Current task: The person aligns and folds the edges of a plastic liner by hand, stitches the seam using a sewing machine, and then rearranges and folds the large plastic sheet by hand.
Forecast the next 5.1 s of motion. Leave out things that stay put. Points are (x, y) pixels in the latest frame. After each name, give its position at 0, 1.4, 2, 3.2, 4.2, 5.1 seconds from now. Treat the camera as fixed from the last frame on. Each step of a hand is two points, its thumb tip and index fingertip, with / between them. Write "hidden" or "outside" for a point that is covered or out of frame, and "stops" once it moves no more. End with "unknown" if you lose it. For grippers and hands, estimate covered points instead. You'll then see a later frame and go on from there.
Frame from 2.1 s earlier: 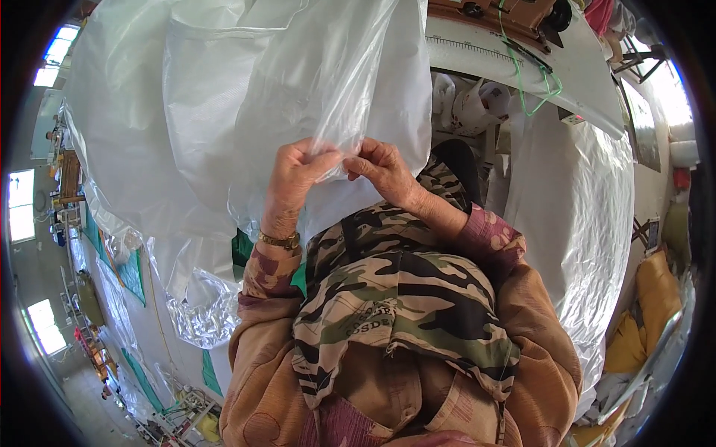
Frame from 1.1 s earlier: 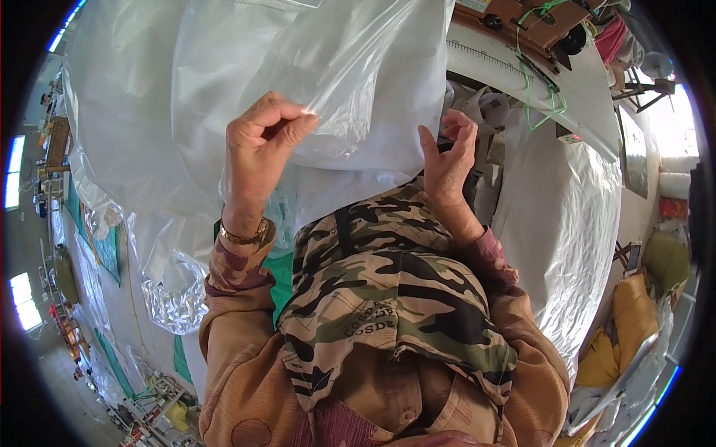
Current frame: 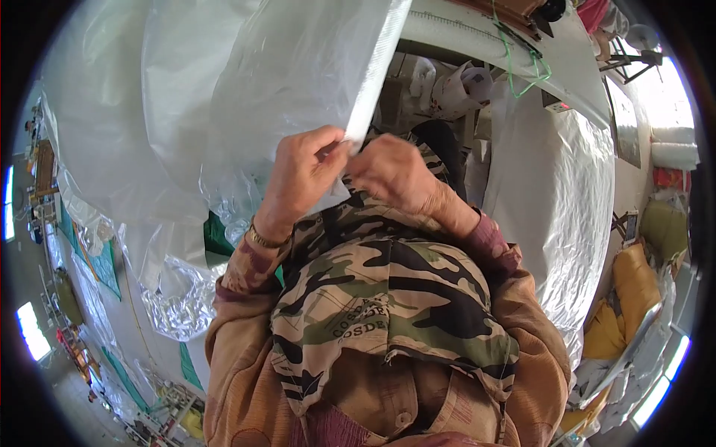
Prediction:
white woven plastic bag: (196, 106) (208, 58) (222, 23) (213, 19) (190, 52) (190, 59)
clear plastic liner: (285, 101) (310, 59) (339, 35) outside (317, 52) (306, 43)
left hand: (352, 151)/(343, 148) (347, 163)/(356, 123) (359, 135)/(373, 118) outside (274, 11)/(273, 0) (248, 57)/(243, 57)
right hand: (360, 182)/(359, 170) outside outside outside (383, 102)/(394, 125) outside

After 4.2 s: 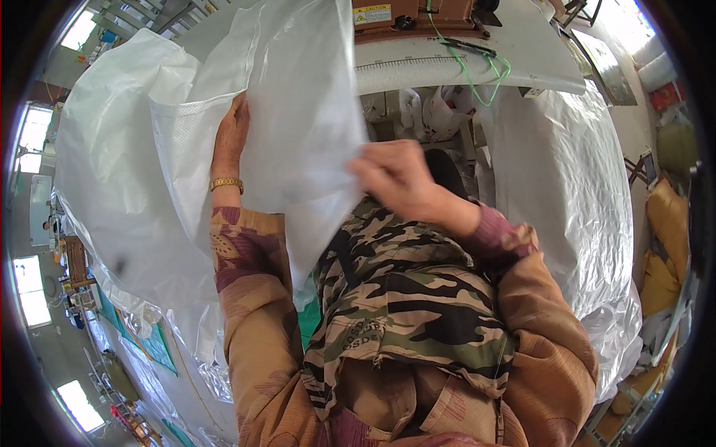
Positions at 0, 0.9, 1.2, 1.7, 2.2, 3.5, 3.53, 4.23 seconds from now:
white woven plastic bag: (190, 162) (193, 166) (181, 143) (181, 143) (204, 163) (204, 165) (206, 165) (193, 161)
clear plastic liner: (296, 134) (285, 127) (274, 135) (281, 134) (285, 134) (291, 133) (293, 134) (277, 127)
left hand: (249, 101)/(245, 90) (241, 153)/(237, 153) (220, 156)/(215, 168) (308, 175)/(284, 155) (327, 160)/(329, 163) (339, 177)/(342, 171) (340, 177)/(342, 172) (330, 185)/(320, 154)
right hand: (362, 168)/(379, 183) (325, 47)/(332, 44) (306, 145)/(302, 155) (329, 197)/(323, 202) (403, 142)/(415, 113) (347, 243)/(358, 239) (347, 243)/(358, 239) (292, 180)/(292, 174)

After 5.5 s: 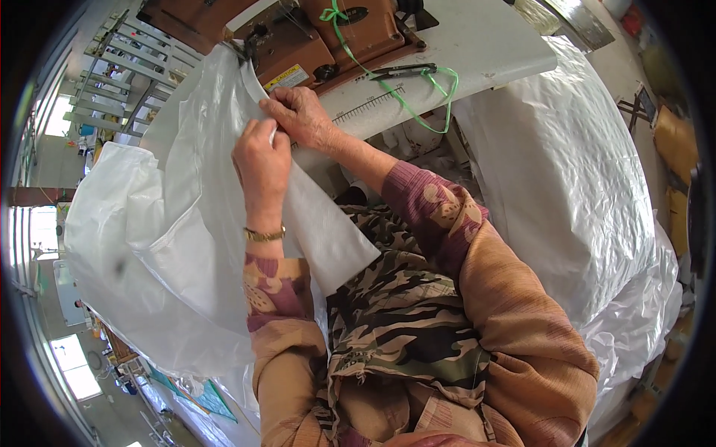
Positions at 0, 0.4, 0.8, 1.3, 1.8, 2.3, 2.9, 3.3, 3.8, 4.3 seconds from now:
white woven plastic bag: (179, 246) (179, 260) (195, 333) stops
clear plastic liner: (224, 162) (215, 174) (245, 210) (245, 240) (213, 261) (250, 248) (260, 264) (252, 273) (250, 268) (246, 279)
left hand: (274, 133)/(273, 127) (266, 116)/(256, 103) (279, 247)/(250, 238) (220, 304)/(218, 298) (158, 290)/(156, 285) (260, 278)/(261, 264) (317, 282)/(313, 269) (322, 285)/(331, 266) (310, 284)/(317, 271) (331, 304)/(338, 277)
right hand: (260, 104)/(276, 116) (264, 88)/(269, 105) (326, 69)/(311, 68) (269, 213)/(283, 172) (252, 160)/(250, 161) (302, 275)/(301, 276) (346, 277)/(346, 269) (348, 299)/(346, 281) (349, 296)/(341, 272) (349, 306)/(348, 295)

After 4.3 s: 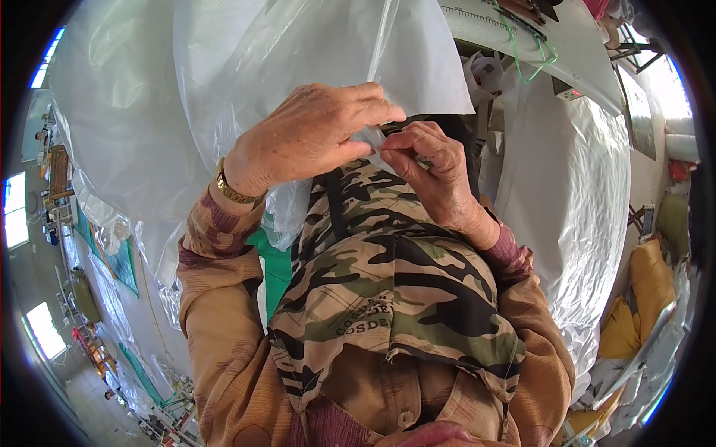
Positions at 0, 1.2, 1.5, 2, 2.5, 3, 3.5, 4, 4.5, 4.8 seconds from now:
white woven plastic bag: (196, 78) (196, 78) (196, 78) (211, 90) (212, 95) (212, 74) (191, 65) (219, 47) (225, 49) (226, 52)
clear plastic liner: (285, 67) (282, 81) (302, 82) (314, 88) (311, 95) (314, 70) (282, 61) (300, 68) (302, 79) (301, 81)
left hand: (366, 145)/(403, 113) (368, 101)/(354, 79) (394, 102)/(388, 100) (411, 113)/(413, 104) (415, 126)/(423, 99) (412, 138)/(387, 92) (212, 117)/(199, 97) (401, 150)/(419, 119) (394, 93)/(397, 88) (388, 100)/(381, 79)
right hand: (381, 161)/(386, 147) (391, 54)/(383, 40) (425, 52)/(432, 31) (427, 99)/(422, 105) (433, 103)/(410, 120) (431, 89)/(417, 113) (397, 95)/(381, 127) (392, 100)/(384, 124) (401, 115)/(412, 123) (410, 131)/(422, 131)

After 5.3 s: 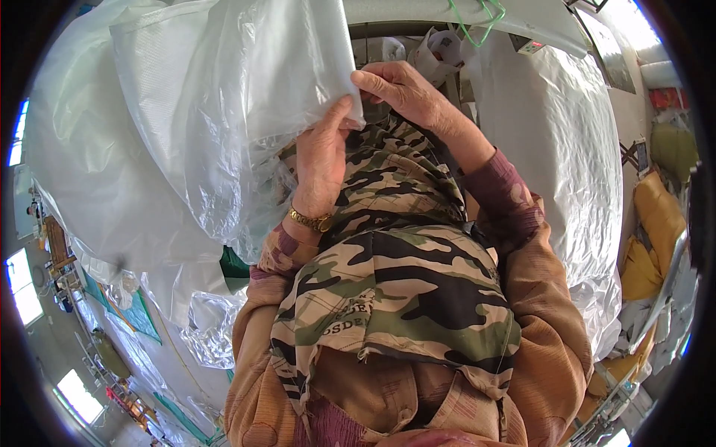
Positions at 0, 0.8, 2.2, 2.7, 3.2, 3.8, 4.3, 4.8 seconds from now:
white woven plastic bag: (168, 106) (161, 98) (133, 71) (128, 72) (123, 71) (126, 69) (131, 72) (128, 80)
clear plastic liner: (252, 106) (250, 68) outside outside outside outside outside outside
left hand: (345, 99)/(335, 88) (346, 114)/(352, 104) outside outside outside outside outside outside
right hand: (346, 69)/(352, 90) (336, 53)/(343, 69) outside outside outside outside outside outside

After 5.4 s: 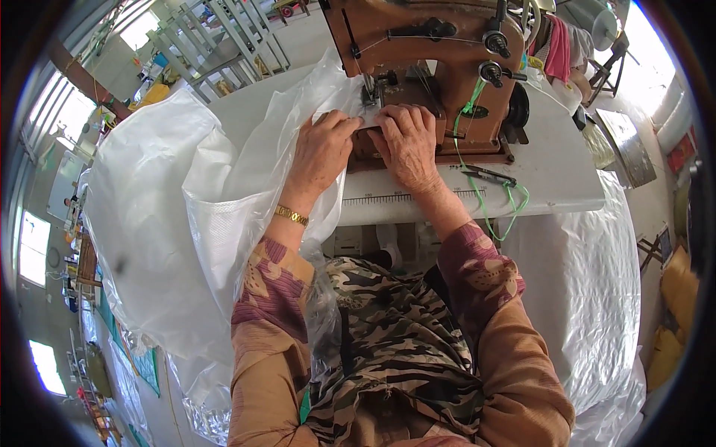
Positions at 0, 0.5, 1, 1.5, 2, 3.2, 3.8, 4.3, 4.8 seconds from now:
white woven plastic bag: (190, 218) (194, 220) (197, 216) (193, 222) (191, 223) (186, 239) (189, 231) (189, 231) (180, 233)
clear plastic liner: (277, 162) (286, 158) (287, 155) (284, 153) (285, 155) (284, 185) (277, 186) (286, 190) (283, 204)
left hand: (347, 135)/(358, 123) (347, 126)/(360, 117) (347, 117)/(358, 111) (351, 112)/(359, 105) (350, 110)/(359, 103) (281, 156)/(271, 148) (283, 157)/(277, 153) (280, 155)/(274, 149) (248, 183)/(241, 177)
right hand: (376, 135)/(378, 118) (373, 133)/(380, 114) (369, 135)/(381, 108) (368, 136)/(382, 106) (368, 136)/(383, 105) (338, 128)/(339, 100) outside outside (373, 129)/(374, 122)

